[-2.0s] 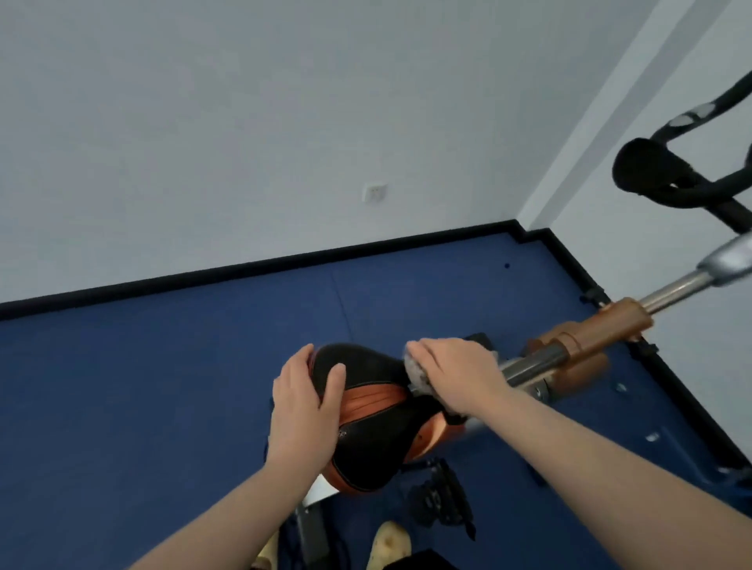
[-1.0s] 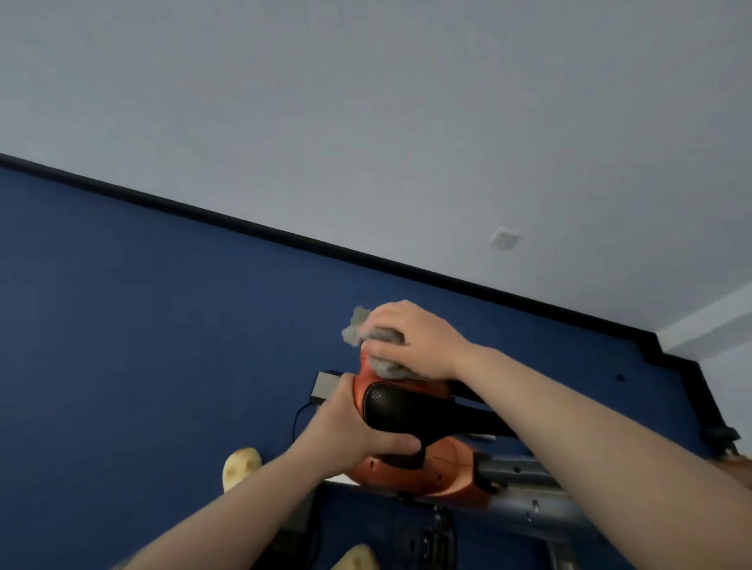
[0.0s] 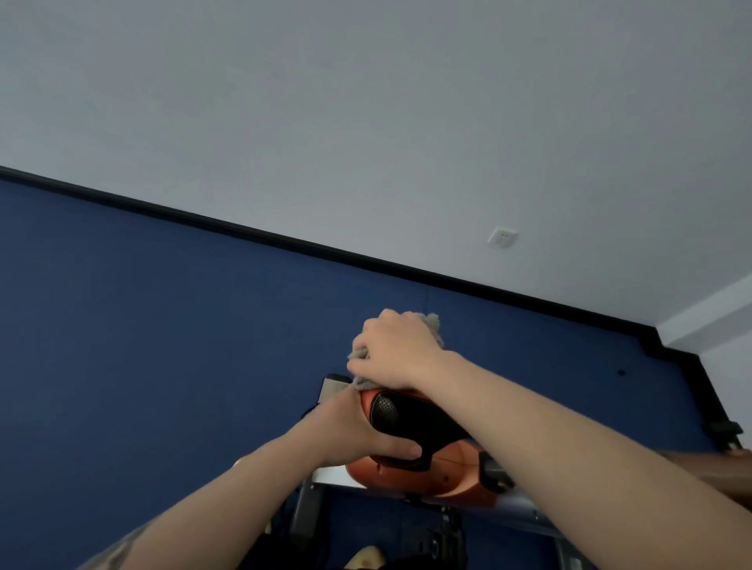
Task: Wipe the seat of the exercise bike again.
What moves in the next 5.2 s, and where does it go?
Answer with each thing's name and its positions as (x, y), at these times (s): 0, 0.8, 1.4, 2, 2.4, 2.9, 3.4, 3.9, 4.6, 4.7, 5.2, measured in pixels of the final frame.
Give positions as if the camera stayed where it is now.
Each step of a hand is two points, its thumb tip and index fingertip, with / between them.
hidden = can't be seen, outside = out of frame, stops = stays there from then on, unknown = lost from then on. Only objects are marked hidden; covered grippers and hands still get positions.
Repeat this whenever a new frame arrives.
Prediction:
gray cleaning cloth: (394, 343) (403, 349) (443, 376) (433, 396) (415, 417) (474, 412) (506, 415) (476, 402) (458, 381) (495, 392) (499, 397)
left hand: (420, 455)/(405, 399) (396, 418)/(397, 315) (394, 365)/(417, 323) (457, 337)/(435, 359) (453, 337)/(441, 358) (452, 338)/(443, 359) (447, 335)/(450, 357) (433, 329)/(438, 338) (412, 337)/(423, 319) (412, 337)/(424, 320) (415, 355)/(411, 317)
right hand: (347, 359)/(356, 367) (410, 317)/(411, 313) (452, 357)/(469, 342) (408, 375)/(472, 411) (435, 405)/(462, 433) (500, 409)/(502, 451) (504, 395)/(545, 447) (486, 368)/(484, 388) (442, 378)/(453, 352) (478, 391)/(476, 372) (497, 371)/(493, 394)

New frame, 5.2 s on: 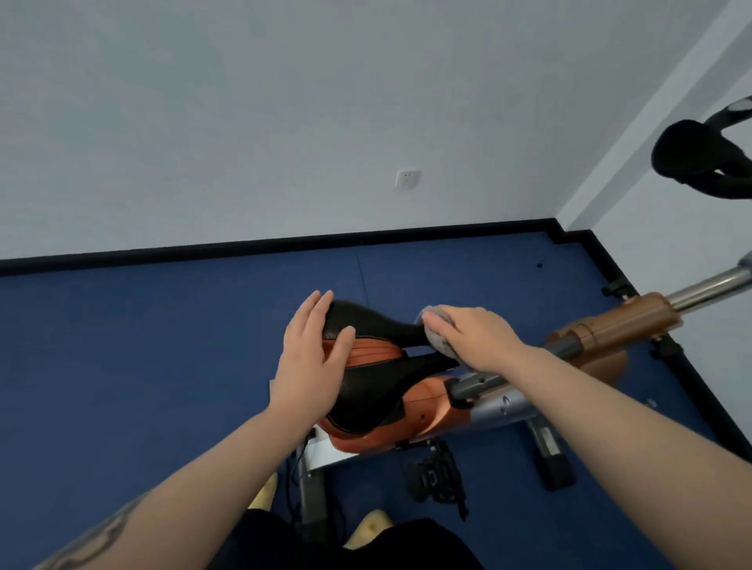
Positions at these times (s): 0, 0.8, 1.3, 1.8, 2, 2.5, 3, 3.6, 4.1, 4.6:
gray cleaning cloth: (437, 333) (311, 330) (311, 340) (325, 319) (341, 323) (405, 334) (389, 330) (466, 330) (394, 361) (391, 355)
left hand: (347, 326)/(331, 290) (369, 396)/(341, 366) (371, 399)/(347, 363) (340, 409)/(339, 384) (305, 359)/(309, 335) (328, 317)/(339, 301) (366, 346)/(383, 313) (388, 326)/(392, 318) (385, 322)/(389, 319) (379, 307)/(388, 314)
right hand: (428, 311)/(432, 331) (290, 317)/(304, 330) (280, 329)/(301, 338) (308, 288)/(316, 314) (332, 303)/(327, 296) (411, 301)/(415, 325) (376, 311)/(383, 311) (473, 318)/(484, 317) (369, 345)/(429, 362) (363, 344)/(426, 355)

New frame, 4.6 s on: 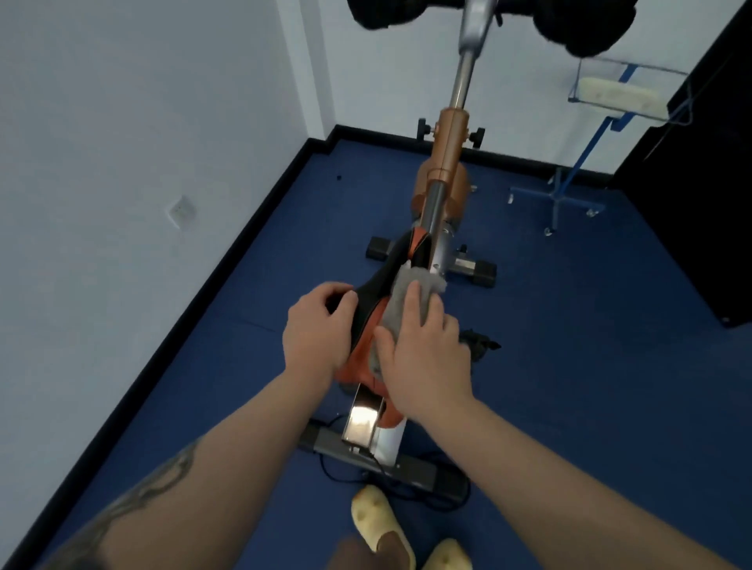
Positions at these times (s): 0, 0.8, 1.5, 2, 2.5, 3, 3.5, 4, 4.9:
gray cleaning cloth: (402, 306) (413, 343) (407, 314) (408, 273) (385, 283) (368, 302) (352, 310) (341, 315) (343, 311)
left hand: (349, 292)/(356, 290) (351, 302)/(368, 282) (346, 303)/(366, 282) (338, 296)/(350, 283) (309, 307)/(323, 302) (385, 348)/(321, 307) (393, 355)/(326, 328) (396, 347)/(383, 346) (387, 350)/(312, 336)
right hand: (378, 324)/(417, 278) (390, 343)/(438, 316) (388, 326)/(426, 295) (390, 282)/(428, 246) (372, 261)/(357, 260) (344, 288)/(338, 296) (330, 298)/(333, 309) (312, 313)/(312, 325) (316, 313)/(312, 319)

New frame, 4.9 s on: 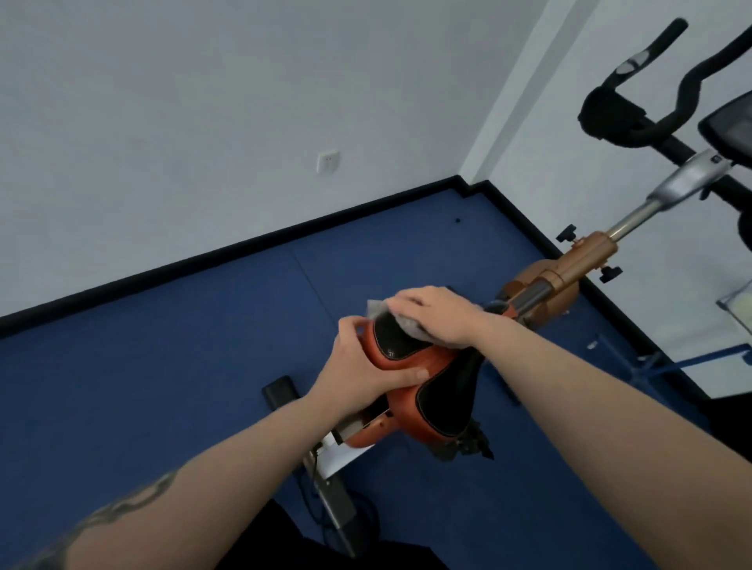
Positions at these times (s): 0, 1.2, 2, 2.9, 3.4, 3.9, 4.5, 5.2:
gray cleaning cloth: (409, 322) (494, 309) (465, 353) (459, 360) (461, 393) (458, 373) (477, 349) (471, 358)
left hand: (427, 377)/(373, 321) (435, 318)/(440, 312) (429, 315)/(440, 315) stops
right hand: (389, 307)/(381, 309) (503, 294)/(515, 298) (443, 353)/(491, 354) (446, 361)/(493, 354) (476, 385)/(494, 377) (430, 371)/(481, 369) (474, 341)/(493, 358) (481, 347)/(487, 360)

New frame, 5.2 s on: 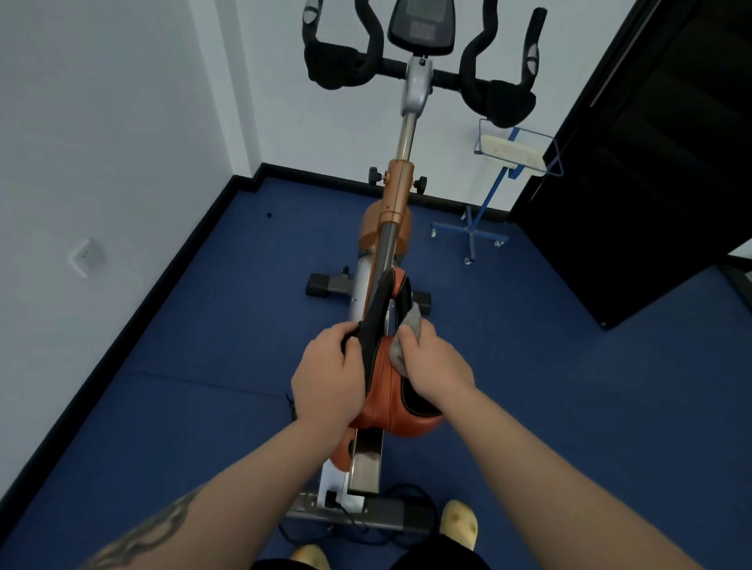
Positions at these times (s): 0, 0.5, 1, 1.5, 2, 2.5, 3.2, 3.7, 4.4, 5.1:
gray cleaning cloth: (405, 334) (408, 340) (415, 356) (406, 334) (394, 289) (383, 350) (423, 356) (370, 291) (382, 345) (336, 409)
left hand: (347, 335)/(357, 321) (347, 335)/(356, 321) (347, 335)/(358, 319) (346, 337)/(359, 322) (333, 340)/(352, 328) (309, 357)/(331, 350) (305, 363)/(326, 350) (303, 361)/(322, 349) (349, 405)/(306, 391) (442, 378)/(393, 382)
right hand: (407, 321)/(415, 323) (395, 360)/(419, 329) (409, 355)/(422, 336) (406, 322)/(415, 330) (395, 280)/(409, 281) (403, 376)/(371, 342) (419, 376)/(428, 320) (369, 283)/(359, 283) (389, 373)/(361, 334) (323, 424)/(333, 425)

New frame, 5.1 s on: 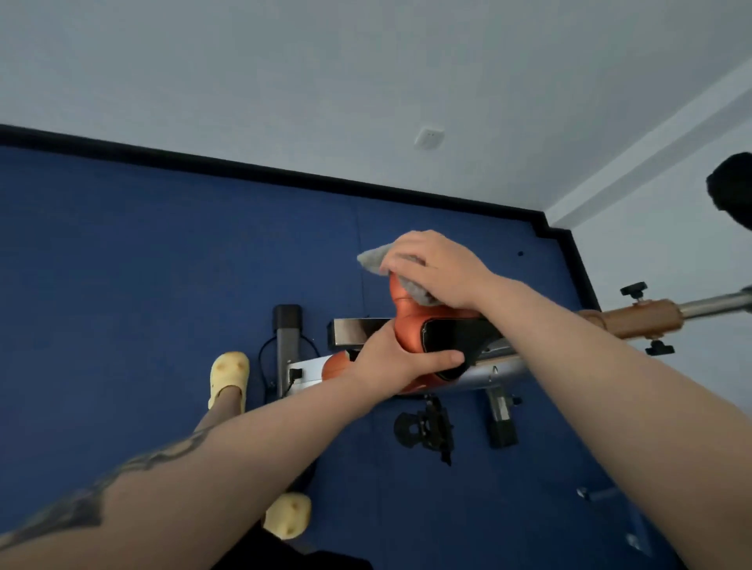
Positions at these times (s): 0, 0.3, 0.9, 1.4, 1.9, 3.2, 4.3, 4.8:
gray cleaning cloth: (402, 270) (398, 282) (453, 283) (468, 291) (428, 272) (426, 260) (516, 289) (518, 295)
left hand: (464, 361)/(436, 329) (462, 360)/(441, 328) (457, 363)/(439, 330) (453, 365)/(445, 333) (457, 365)/(392, 271) (450, 346)/(416, 240) (469, 300)/(487, 276) (465, 292)/(485, 278)
right hand: (389, 258)/(387, 276) (378, 286)/(395, 304) (449, 266)/(433, 249) (464, 256)/(450, 278) (418, 254)/(402, 245) (419, 252)/(406, 240) (528, 288)/(514, 306) (511, 278)/(495, 296)

